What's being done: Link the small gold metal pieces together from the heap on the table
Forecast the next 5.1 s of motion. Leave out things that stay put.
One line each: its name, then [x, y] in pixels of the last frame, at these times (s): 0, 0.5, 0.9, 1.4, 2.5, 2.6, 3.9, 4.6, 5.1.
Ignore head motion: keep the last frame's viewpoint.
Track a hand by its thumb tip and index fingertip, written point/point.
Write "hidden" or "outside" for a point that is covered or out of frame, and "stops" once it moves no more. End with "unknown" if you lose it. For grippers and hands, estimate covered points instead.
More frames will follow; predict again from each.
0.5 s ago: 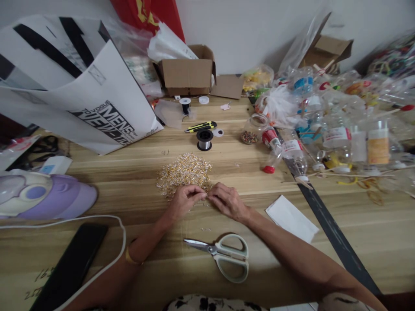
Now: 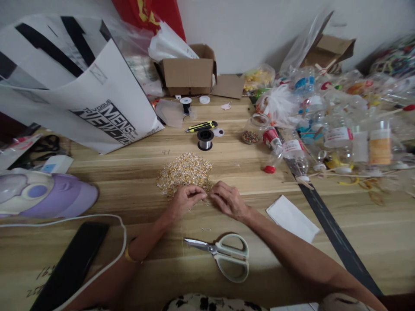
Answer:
right hand: [213, 196]/[210, 197] [215, 189]/[213, 188] [214, 190]/[211, 179] [213, 195]/[210, 185] [211, 199]/[208, 184] [211, 199]/[208, 184] [211, 202]/[208, 188] stops

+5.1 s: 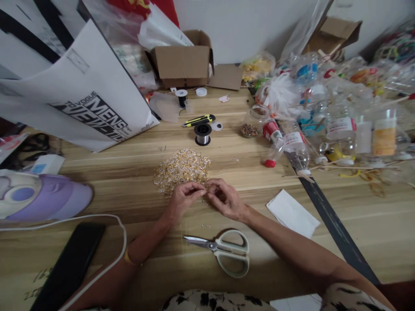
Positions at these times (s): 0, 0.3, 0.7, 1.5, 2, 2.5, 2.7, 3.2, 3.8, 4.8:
right hand: [209, 197]/[205, 185] [209, 198]/[206, 185] [208, 197]/[207, 184] [207, 195]/[207, 189] [208, 193]/[208, 191] [209, 191]/[207, 193] [210, 190]/[209, 193] [209, 195]/[210, 197] stops

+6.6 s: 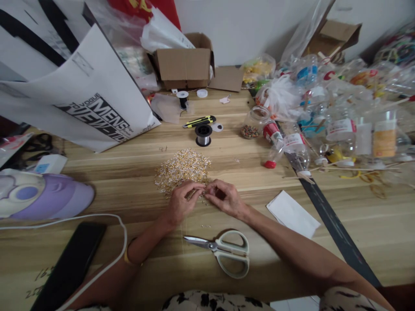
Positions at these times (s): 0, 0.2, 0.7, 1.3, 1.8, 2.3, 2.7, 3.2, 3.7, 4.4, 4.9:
left hand: [202, 190]/[205, 190] [202, 190]/[205, 188] [201, 190]/[204, 184] [202, 192]/[206, 186] [201, 191]/[205, 185] [201, 193]/[205, 190] [200, 193]/[206, 191] [191, 183]/[196, 182] [166, 185]/[169, 186] [168, 191]/[168, 194] [168, 189]/[172, 191]
right hand: [207, 196]/[206, 192] [206, 197]/[206, 192] [208, 198]/[211, 200] [207, 195]/[207, 195] [206, 196]/[206, 196] [208, 195]/[206, 196] [206, 196]/[205, 198] [208, 195]/[207, 198] stops

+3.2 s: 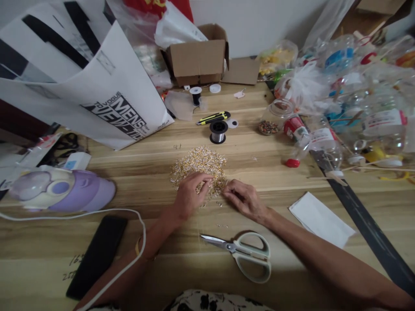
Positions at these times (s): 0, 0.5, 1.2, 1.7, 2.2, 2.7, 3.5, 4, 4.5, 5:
left hand: [209, 181]/[214, 180] [183, 182]/[185, 183] [184, 188]/[185, 192] [185, 186]/[188, 188] [187, 190]/[189, 195] [188, 191]/[187, 195] [186, 185]/[188, 187] [191, 188]/[193, 188] [185, 189]/[188, 191] [184, 185]/[186, 187]

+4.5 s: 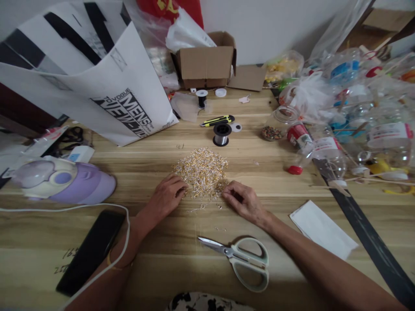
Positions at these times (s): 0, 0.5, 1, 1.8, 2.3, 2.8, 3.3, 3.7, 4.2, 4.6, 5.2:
left hand: [185, 189]/[188, 191] [184, 185]/[186, 187] [183, 184]/[184, 186] [181, 181]/[184, 182] [182, 183]/[185, 186] [181, 182]/[186, 179] [181, 181]/[185, 181] [180, 180]/[183, 179] [181, 181]/[187, 181] [182, 183]/[188, 183] [186, 184]/[190, 184]

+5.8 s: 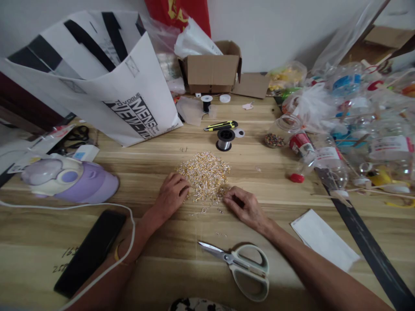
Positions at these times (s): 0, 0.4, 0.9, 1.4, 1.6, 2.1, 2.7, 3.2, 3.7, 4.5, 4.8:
small gold metal pin: hidden hidden hidden hidden hidden hidden hidden hidden hidden [196, 180] [211, 194]
left hand: [189, 186]/[192, 189] [189, 185]/[191, 187] [192, 188]/[194, 191] [192, 187]/[194, 188] [193, 187]/[195, 188] [193, 184]/[194, 187] [198, 184]/[197, 189] [198, 185]/[197, 188] [198, 185]/[197, 188] [195, 180]/[195, 183] [211, 194]/[210, 195]

